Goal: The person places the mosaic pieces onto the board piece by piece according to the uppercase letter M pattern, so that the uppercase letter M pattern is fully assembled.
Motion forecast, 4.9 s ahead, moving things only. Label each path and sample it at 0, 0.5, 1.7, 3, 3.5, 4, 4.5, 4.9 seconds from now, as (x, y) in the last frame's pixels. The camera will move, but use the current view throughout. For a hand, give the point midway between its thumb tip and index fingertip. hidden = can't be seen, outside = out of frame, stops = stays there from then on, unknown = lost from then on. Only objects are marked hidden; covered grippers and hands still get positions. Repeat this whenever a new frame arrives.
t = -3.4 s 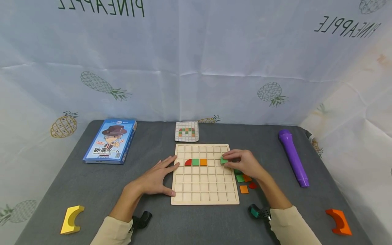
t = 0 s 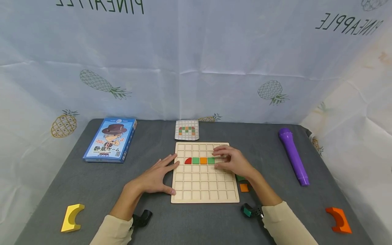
red quarter-circle tile: (253, 184) (253, 184) (253, 184) (255, 181) (252, 173) (244, 166) (237, 164) (232, 163)
right hand: (214, 162) (232, 165) (255, 186) (256, 185) (252, 176) (246, 167) (237, 169) (232, 167)

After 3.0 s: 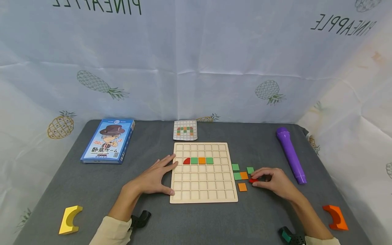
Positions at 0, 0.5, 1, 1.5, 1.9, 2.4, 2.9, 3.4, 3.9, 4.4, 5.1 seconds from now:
red quarter-circle tile: (253, 180) (250, 172) (242, 165) (235, 164) (230, 162) (222, 161) (217, 160) stops
right hand: (254, 184) (250, 175) (244, 167) (235, 169) (230, 166) (222, 164) (217, 164) stops

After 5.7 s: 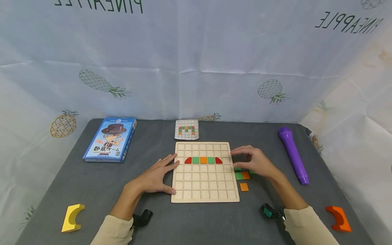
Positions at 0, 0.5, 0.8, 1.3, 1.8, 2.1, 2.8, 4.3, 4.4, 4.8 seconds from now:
green square tile: (237, 168) (237, 168) (237, 168) (237, 169) (238, 169) (238, 169) (238, 165) (199, 168) (197, 168) (190, 168)
right hand: (233, 162) (239, 171) (240, 172) (239, 173) (239, 175) (239, 175) (238, 170) (198, 171) (196, 171) (188, 170)

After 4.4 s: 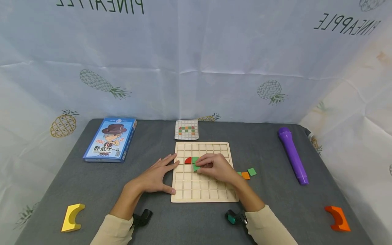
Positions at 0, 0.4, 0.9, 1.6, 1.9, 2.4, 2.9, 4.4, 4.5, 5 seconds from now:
green square tile: (197, 167) (190, 168) stops
right hand: (196, 171) (188, 170) (186, 171) (186, 172) (186, 172) (189, 169) (209, 167) (246, 179) stops

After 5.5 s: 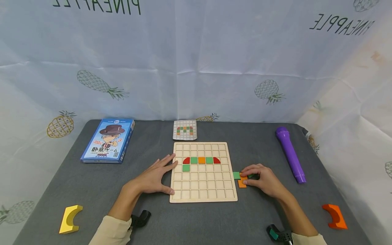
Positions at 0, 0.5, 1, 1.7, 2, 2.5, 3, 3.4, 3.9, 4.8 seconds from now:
orange square tile: (244, 178) (244, 177) (243, 175) (230, 172) (220, 172) (206, 173) (193, 174) (187, 175) stops
right hand: (243, 181) (242, 182) (242, 179) (230, 174) (220, 175) (205, 177) (192, 177) (185, 178) stops

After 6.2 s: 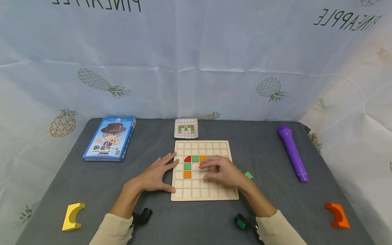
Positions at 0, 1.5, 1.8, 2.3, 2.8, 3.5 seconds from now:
right hand: (201, 175) (239, 179) (239, 179) (239, 179) (239, 178) (233, 174)

